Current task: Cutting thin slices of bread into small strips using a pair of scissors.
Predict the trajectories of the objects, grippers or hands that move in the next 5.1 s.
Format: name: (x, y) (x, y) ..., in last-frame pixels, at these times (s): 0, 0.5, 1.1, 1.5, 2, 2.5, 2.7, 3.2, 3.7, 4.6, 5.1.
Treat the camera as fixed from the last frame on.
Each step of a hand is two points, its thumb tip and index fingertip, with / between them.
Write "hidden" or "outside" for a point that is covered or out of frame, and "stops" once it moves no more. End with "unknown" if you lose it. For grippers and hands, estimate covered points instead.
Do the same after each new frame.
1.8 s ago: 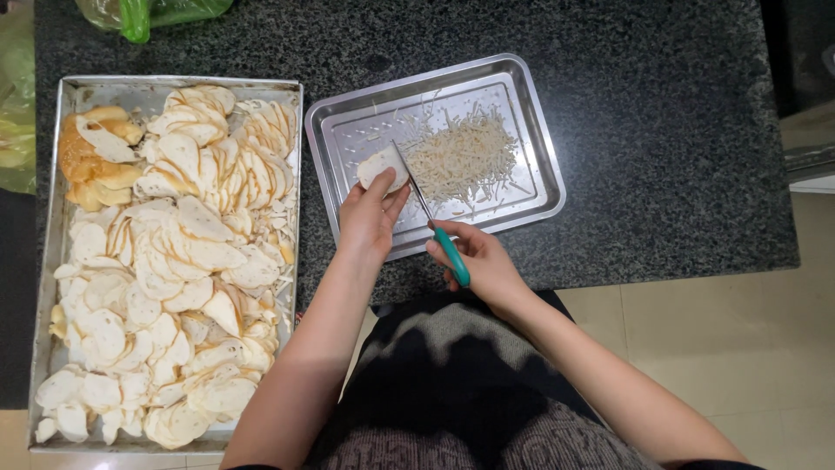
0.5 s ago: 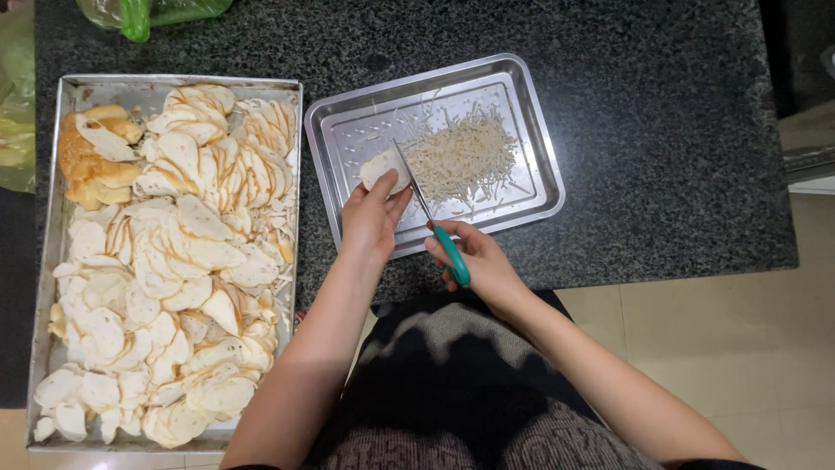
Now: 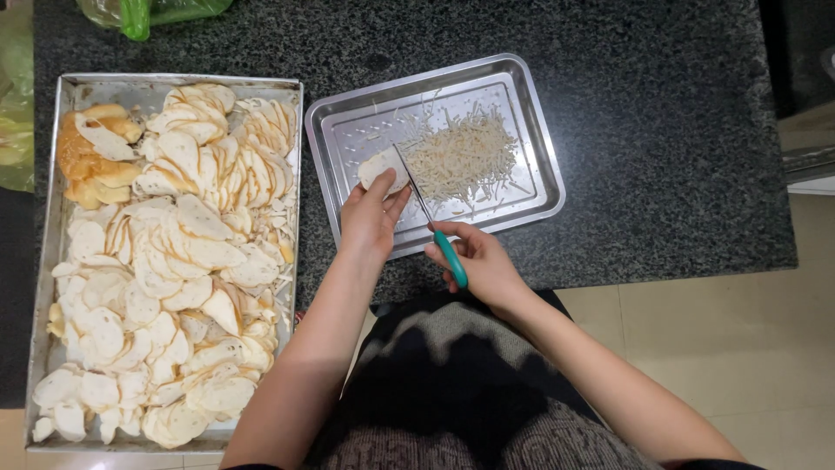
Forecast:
scissors with teal handles: (433, 226) (444, 215) (445, 209) (429, 212) (429, 205) (429, 210) (429, 212) (425, 212) (436, 206) (426, 200) (427, 201)
thin white bread slice: (382, 170) (390, 168) (378, 175) (382, 165) (380, 164) (373, 165) (374, 165) (374, 164) (359, 150) (372, 156) (373, 156)
left hand: (390, 169)/(379, 174) (396, 177)/(385, 165) (372, 170)/(379, 175) (378, 159)/(385, 158) (376, 157)/(386, 155) (370, 157)/(383, 154) (368, 156)/(383, 153) (367, 155)/(383, 155) (371, 146)/(358, 149) (367, 144)/(382, 146) (368, 146)/(381, 147)
right hand: (428, 250)/(432, 230) (438, 231)/(441, 223) (437, 235)/(442, 214) (422, 239)/(428, 206) (425, 237)/(428, 198) (430, 240)/(430, 205) (431, 241)/(431, 206) (420, 239)/(424, 207) (430, 223)/(432, 207) (424, 234)/(429, 199) (426, 235)/(429, 200)

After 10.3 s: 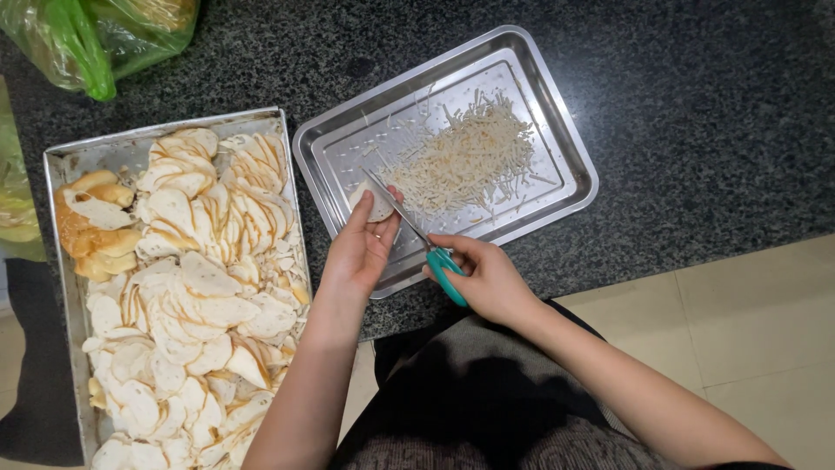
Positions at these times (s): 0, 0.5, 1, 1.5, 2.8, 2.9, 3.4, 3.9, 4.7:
left hand: (366, 194)/(377, 190) (361, 192)/(373, 191) (356, 189)/(368, 187) (358, 191)/(369, 187) (354, 192)/(358, 195) (355, 194)/(359, 197) (362, 195)/(374, 191) (363, 195)/(374, 193) (369, 199)/(378, 198)

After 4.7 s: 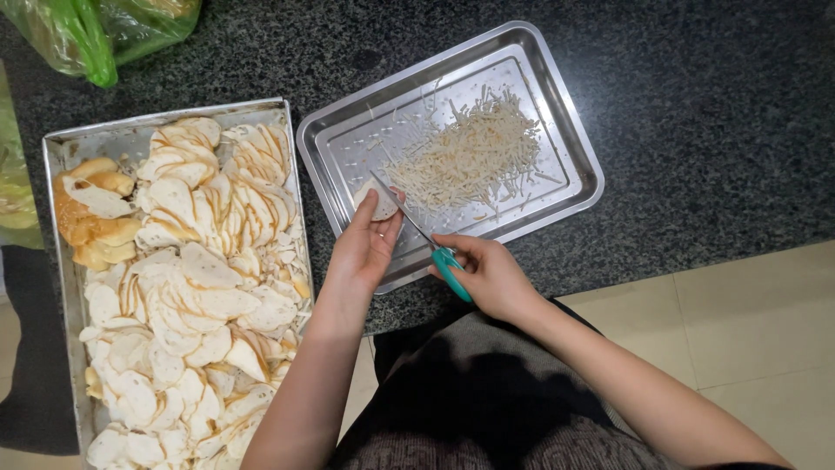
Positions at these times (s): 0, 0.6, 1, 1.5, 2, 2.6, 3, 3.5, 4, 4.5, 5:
thin white bread slice: (377, 200) (367, 196) (367, 198) (370, 198) (372, 198) (367, 195) (369, 194) (367, 193) (358, 194) (368, 196) (372, 199)
left hand: (371, 191)/(381, 190) (361, 188)/(374, 186) (362, 190)/(375, 187) (365, 189)/(375, 186) (366, 191)/(375, 189) (364, 188)/(370, 193) (364, 185)/(375, 189) (359, 187)/(375, 186) (352, 187)/(367, 186) (363, 189)/(377, 186) (367, 190)/(380, 188)

